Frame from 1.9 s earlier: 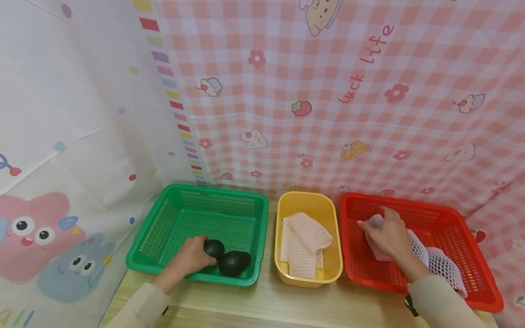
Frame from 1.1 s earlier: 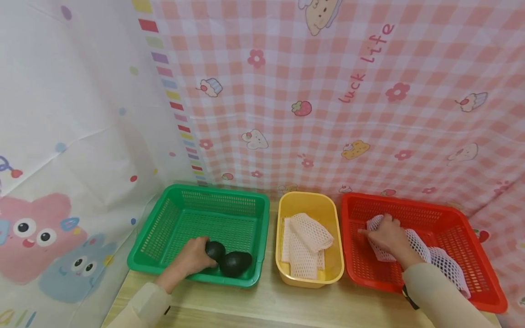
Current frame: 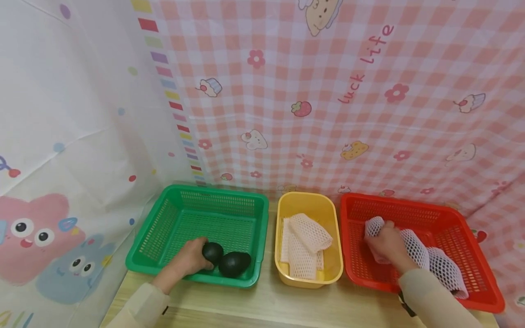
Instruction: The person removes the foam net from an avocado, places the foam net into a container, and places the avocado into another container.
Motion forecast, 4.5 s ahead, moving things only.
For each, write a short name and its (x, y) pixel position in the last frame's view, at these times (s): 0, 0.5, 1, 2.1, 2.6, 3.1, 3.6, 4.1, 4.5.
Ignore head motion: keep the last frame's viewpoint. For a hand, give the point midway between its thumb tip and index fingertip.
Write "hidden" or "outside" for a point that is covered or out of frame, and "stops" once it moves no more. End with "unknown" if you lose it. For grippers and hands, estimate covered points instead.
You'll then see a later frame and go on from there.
dark avocado: (375, 229) (378, 225) (384, 228) (388, 241) (376, 256) (360, 274) (346, 294) (316, 317) (308, 317)
white foam net sleeve: (374, 231) (377, 228) (383, 229) (386, 243) (374, 259) (359, 274) (346, 294) (317, 316) (309, 316)
left hand: (212, 250) (210, 248) (212, 237) (227, 238) (240, 249) (254, 261) (266, 279) (281, 299) (287, 303)
right hand: (370, 230) (373, 224) (377, 223) (377, 233) (364, 246) (350, 265) (335, 288) (310, 309) (302, 309)

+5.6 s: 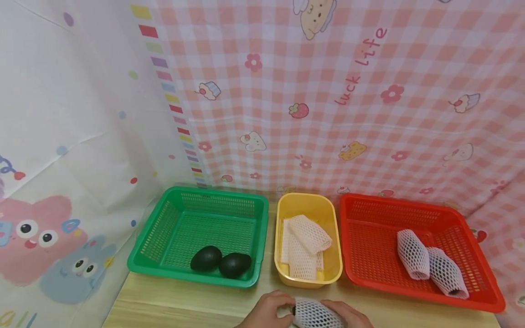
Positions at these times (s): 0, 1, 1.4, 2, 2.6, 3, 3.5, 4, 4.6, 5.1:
dark avocado: (313, 316) (300, 314) (299, 314) (294, 312) (284, 308) (273, 297) (245, 268) (219, 246) (200, 236) (193, 233)
white foam net sleeve: (316, 315) (312, 313) (312, 312) (326, 312) (334, 312) (342, 305) (347, 282) (344, 260) (335, 246) (322, 233)
left hand: (293, 303) (303, 309) (301, 308) (297, 305) (288, 301) (276, 290) (250, 263) (225, 242) (207, 231) (199, 228)
right hand: (316, 311) (319, 308) (318, 306) (330, 305) (342, 306) (347, 298) (351, 279) (348, 259) (339, 245) (328, 233)

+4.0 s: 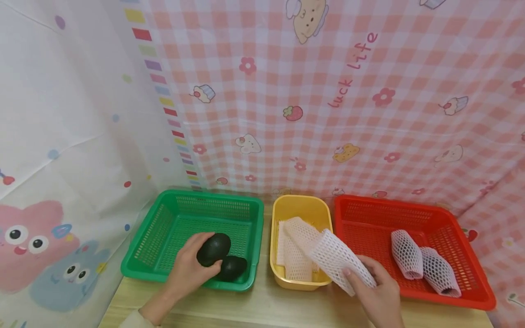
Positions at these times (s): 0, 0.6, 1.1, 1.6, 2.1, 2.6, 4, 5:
dark avocado: (214, 249) (198, 238) (189, 235) (187, 237) (187, 237) (185, 239) (181, 244) (179, 247)
white foam net sleeve: (340, 261) (330, 247) (317, 234) (297, 247) (287, 250) stops
dark avocado: (407, 252) (407, 252) (407, 252) (407, 252) (407, 252) (407, 252) (399, 242) (397, 239)
white foam net sleeve: (408, 254) (408, 254) (408, 254) (408, 254) (408, 254) (408, 254) (399, 242) (397, 239)
left hand: (220, 245) (202, 234) (194, 231) (192, 233) (191, 233) (188, 237) (184, 240) (183, 241)
right hand: (343, 260) (334, 246) (323, 234) (300, 240) (316, 240) (346, 235) (388, 245) (393, 238)

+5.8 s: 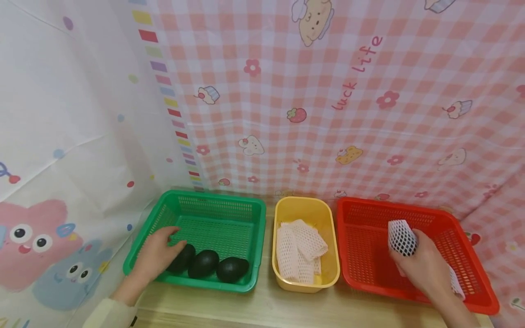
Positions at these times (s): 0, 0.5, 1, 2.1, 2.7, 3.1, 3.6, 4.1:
dark avocado: (403, 241) (394, 251) (379, 263) (333, 300) (315, 315) (307, 317) (304, 319) (309, 319)
white foam net sleeve: (401, 239) (392, 249) (377, 261) (331, 298) (313, 313) (306, 315) (303, 318) (308, 317)
left hand: (186, 232) (195, 234) (214, 244) (247, 265) (269, 288) (279, 302) (284, 304) (283, 304)
right hand: (392, 237) (381, 244) (367, 256) (322, 291) (307, 308) (300, 310) (296, 312) (308, 309)

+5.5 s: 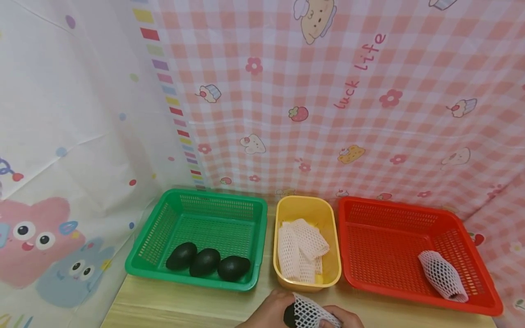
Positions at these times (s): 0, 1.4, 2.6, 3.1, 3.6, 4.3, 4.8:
dark avocado: (297, 315) (287, 312) (262, 276) (245, 243) (241, 231) (241, 228) (244, 233)
white foam net sleeve: (312, 314) (319, 313) (343, 287) (343, 260) (334, 247) (322, 237) (316, 235)
left hand: (299, 313) (292, 309) (266, 270) (250, 238) (244, 227) (243, 224) (244, 229)
right hand: (313, 309) (320, 310) (349, 283) (347, 260) (337, 248) (324, 238) (321, 236)

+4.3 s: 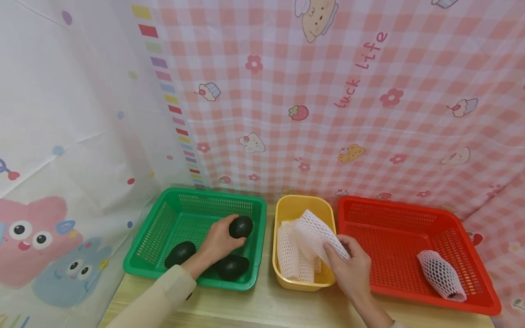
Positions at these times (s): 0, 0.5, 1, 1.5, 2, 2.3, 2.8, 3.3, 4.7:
dark avocado: (240, 228) (243, 232) (241, 235) (241, 238) (240, 238) (240, 239) (240, 239) (240, 239) (222, 221)
white foam net sleeve: (321, 237) (315, 235) (305, 243) (311, 254) stops
avocado in white foam net: (441, 275) (441, 275) (441, 275) (441, 275) (441, 275) (441, 275) (427, 260) (428, 263) (422, 254)
left hand: (242, 224) (243, 228) (241, 230) (241, 233) (240, 234) (240, 234) (240, 235) (240, 235) (235, 235)
right hand: (324, 238) (320, 235) (311, 241) (344, 242) (383, 242) (394, 245) (413, 259) (418, 276) (410, 250)

